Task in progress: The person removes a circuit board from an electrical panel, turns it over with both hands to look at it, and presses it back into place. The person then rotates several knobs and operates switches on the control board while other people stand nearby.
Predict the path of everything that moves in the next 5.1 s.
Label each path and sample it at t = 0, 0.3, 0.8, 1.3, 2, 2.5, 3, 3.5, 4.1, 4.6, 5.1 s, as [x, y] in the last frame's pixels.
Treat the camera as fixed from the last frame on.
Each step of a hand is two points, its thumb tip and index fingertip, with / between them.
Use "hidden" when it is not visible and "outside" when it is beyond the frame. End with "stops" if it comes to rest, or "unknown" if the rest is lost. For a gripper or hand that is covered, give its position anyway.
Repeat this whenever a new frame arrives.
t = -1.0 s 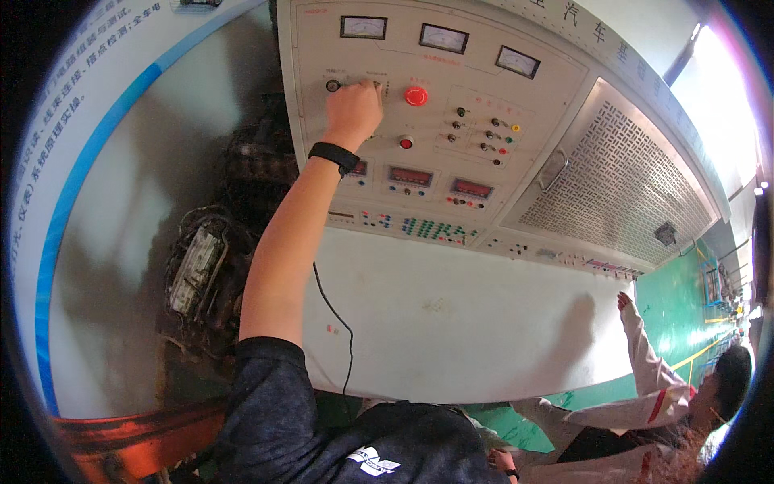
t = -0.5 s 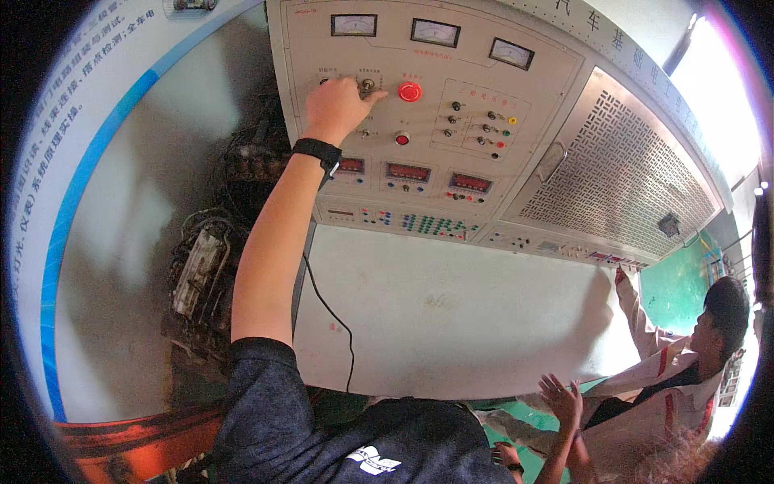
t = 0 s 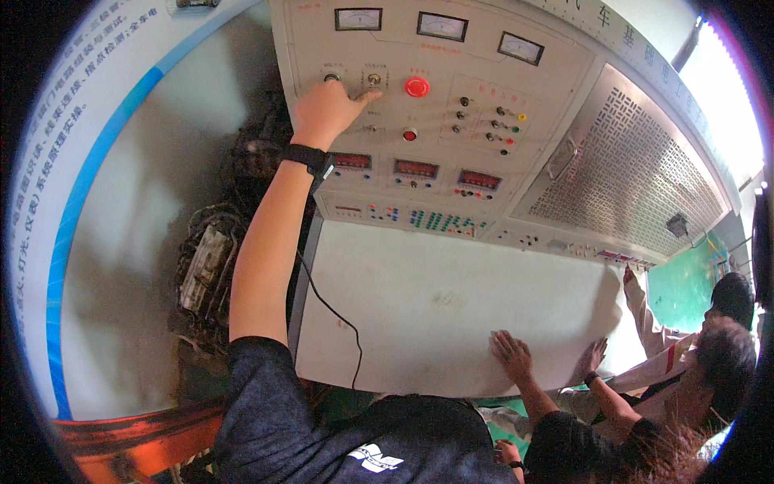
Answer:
metal rotary switch: [374, 80] [372, 79] [391, 77] [369, 77] [366, 79] [365, 80] [337, 76] [347, 73] hidden hidden hidden
left hand: [380, 100]/[338, 109] [386, 75]/[358, 87] [386, 80]/[370, 83] [370, 76]/[350, 79] [374, 90]/[361, 90] [363, 91]/[353, 92] [341, 81]/[323, 79] [354, 327]/[347, 320] [335, 388]/[332, 388] [323, 373]/[334, 373] [337, 386]/[333, 387]
right hand: [497, 353]/[497, 337] [498, 353]/[498, 335] [494, 371]/[497, 357] [474, 373]/[474, 366] [484, 372]/[483, 366] [494, 365]/[493, 360] [490, 364]/[488, 360] [479, 267]/[479, 265] [465, 246]/[467, 241] [467, 244]/[466, 239] [471, 237]/[464, 237]

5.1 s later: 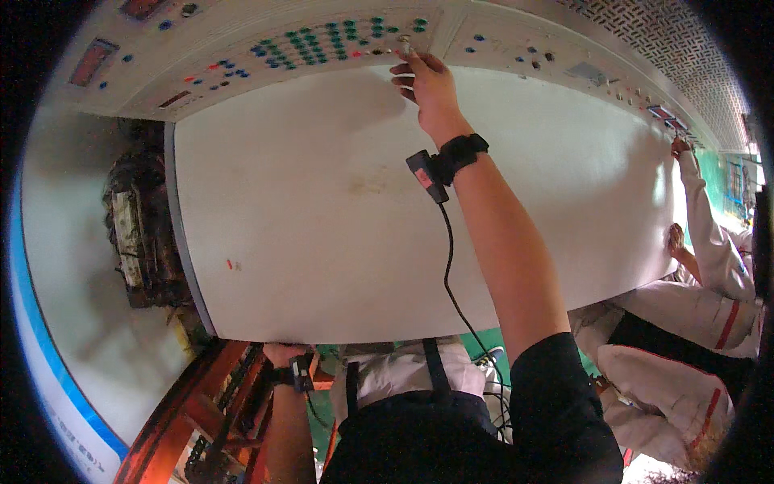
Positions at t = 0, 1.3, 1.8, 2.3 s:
small silver knob: [405, 44] [406, 54] [421, 50] [405, 51]
left hand: [286, 330]/[286, 328] [317, 326]/[316, 334] [317, 322]/[316, 332] [315, 329]/[315, 339]
right hand: [412, 53]/[399, 57] [424, 39]/[410, 50] [437, 47]/[428, 53] [428, 43]/[417, 45]

